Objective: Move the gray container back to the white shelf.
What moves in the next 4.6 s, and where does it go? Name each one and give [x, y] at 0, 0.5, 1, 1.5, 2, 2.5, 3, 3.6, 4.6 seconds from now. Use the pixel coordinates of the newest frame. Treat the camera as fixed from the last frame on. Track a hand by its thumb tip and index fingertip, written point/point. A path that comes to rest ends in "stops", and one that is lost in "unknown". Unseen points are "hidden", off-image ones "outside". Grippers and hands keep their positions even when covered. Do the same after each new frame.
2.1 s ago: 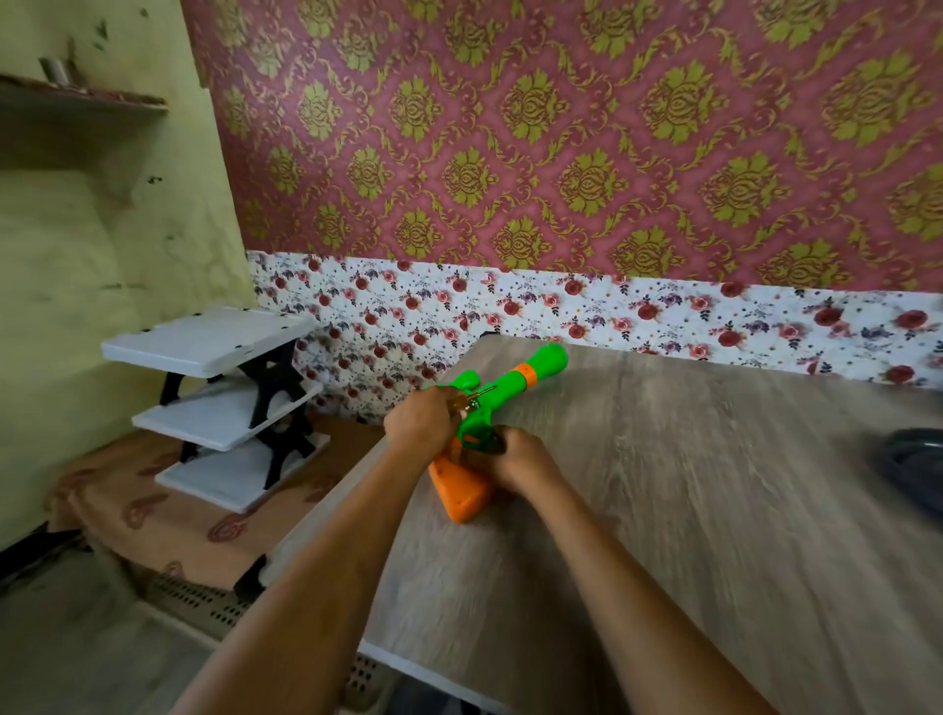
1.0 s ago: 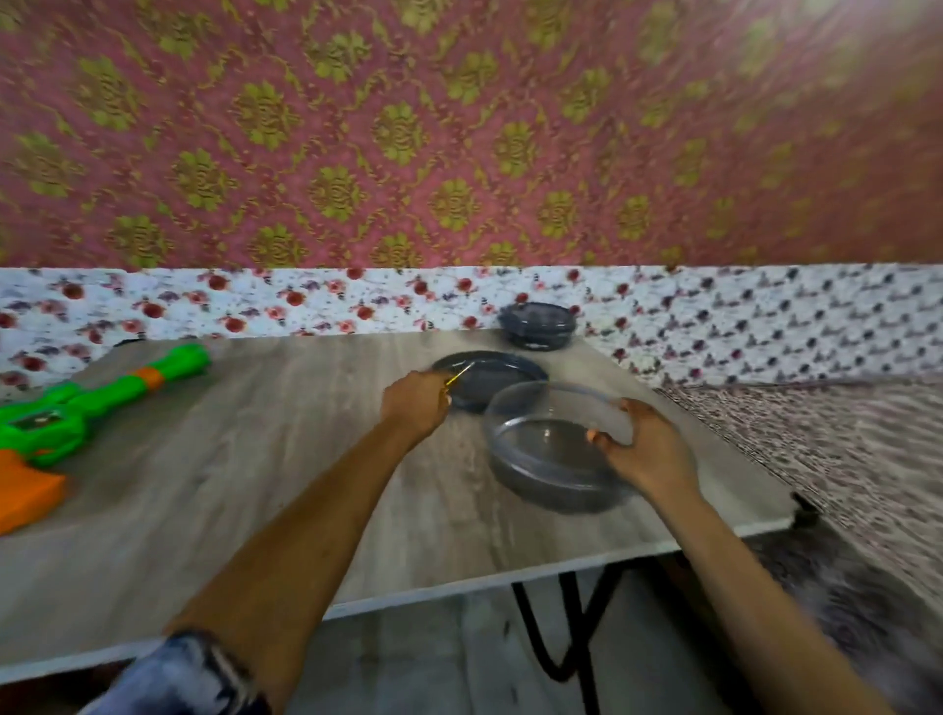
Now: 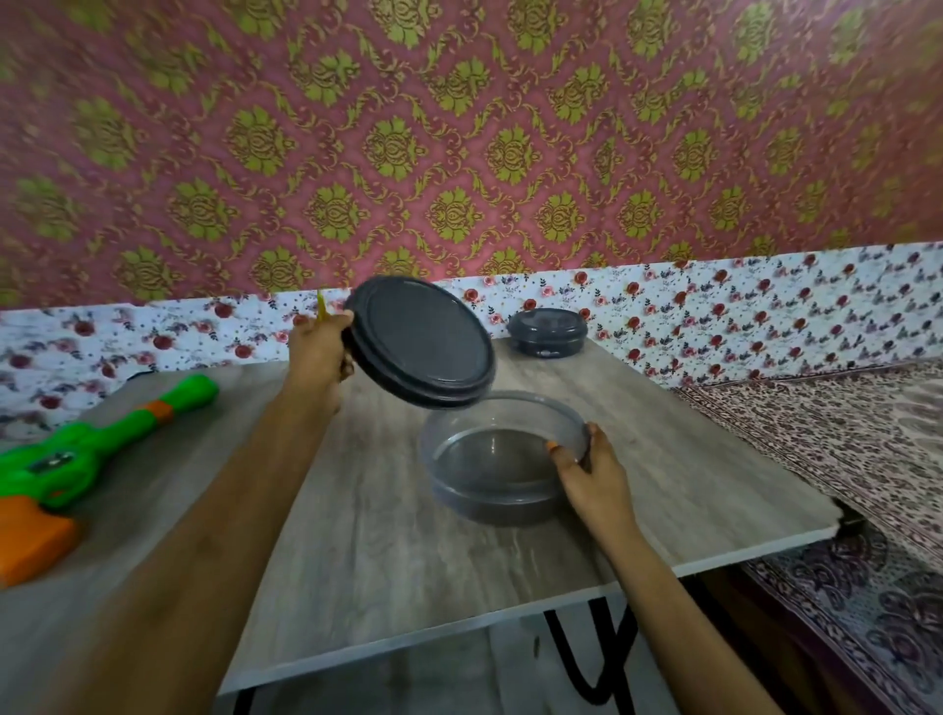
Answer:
yellow screwdriver: [321, 308] [362, 401] [405, 407] [403, 417] [401, 414] [358, 408] [285, 373] [232, 325] [368, 334]
large translucent gray container: [504, 457] [491, 485] [489, 494] [490, 497] [489, 498] [462, 483] [370, 418] [332, 358] [439, 368]
large dark gray lid: [420, 341] [467, 417] [491, 421] [494, 425] [493, 426] [472, 408] [396, 380] [364, 361] [429, 373]
left hand: [346, 316]/[348, 327] [381, 409]/[375, 423] [424, 416]/[411, 436] [436, 413]/[428, 430] [434, 413]/[424, 430] [410, 396]/[405, 413] [328, 362]/[330, 374] [281, 296]/[283, 328] [399, 321]/[391, 341]
right hand: [550, 441]/[587, 418] [565, 421]/[571, 418] [553, 414]/[554, 433] [543, 426]/[543, 429] [544, 426]/[548, 430] [509, 404]/[513, 409] [409, 358]/[410, 364] [439, 290]/[440, 299] [555, 314]/[559, 336]

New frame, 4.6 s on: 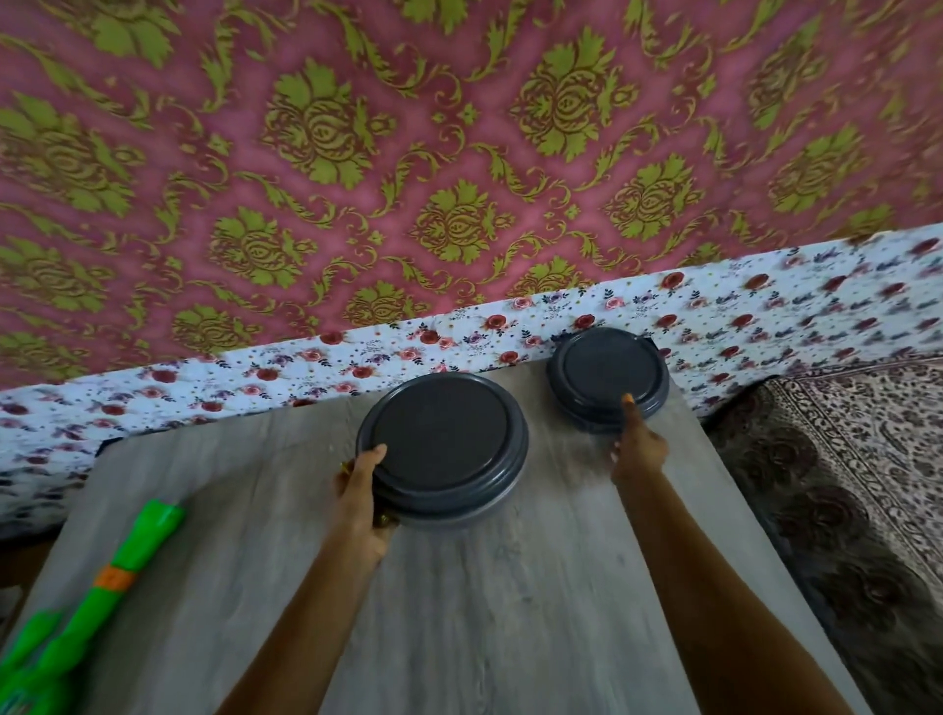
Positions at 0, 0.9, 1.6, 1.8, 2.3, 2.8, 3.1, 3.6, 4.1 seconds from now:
yellow screwdriver: [345, 467] [42, 569] outside outside outside outside outside outside outside
large translucent gray container: [446, 506] [176, 603] outside outside outside outside outside outside outside
large dark gray lid: [442, 435] [151, 512] outside outside outside outside outside outside outside
small gray lidded container: [607, 377] [401, 436] [66, 527] outside outside outside outside outside outside
left hand: [385, 448]/[381, 450] [86, 531]/[118, 519] outside outside outside outside outside outside outside
right hand: [622, 391]/[623, 425] [395, 476]/[430, 476] [1, 591]/[88, 567] outside outside outside outside outside outside

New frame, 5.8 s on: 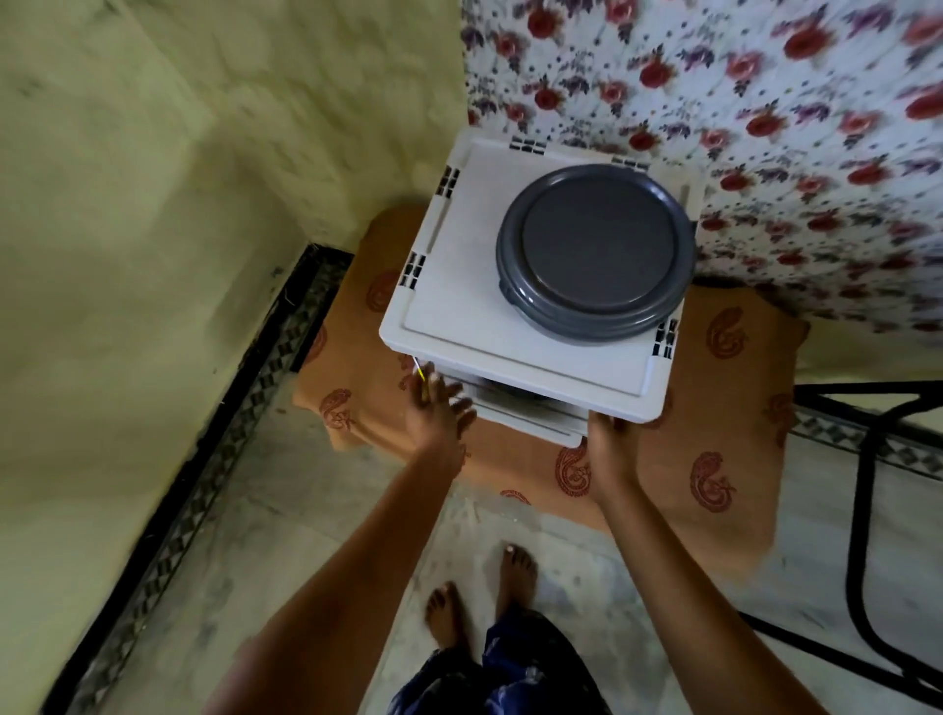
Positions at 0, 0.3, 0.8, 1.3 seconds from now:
yellow screwdriver: [421, 377] [386, 436] [426, 287] [453, 256]
left hand: [433, 372]/[437, 365] [399, 452]/[410, 431] [422, 311]/[428, 294] [441, 278]/[441, 269]
right hand: [589, 391]/[599, 378] [550, 456]/[556, 433] [560, 263]/[607, 192] [544, 273]/[591, 220]

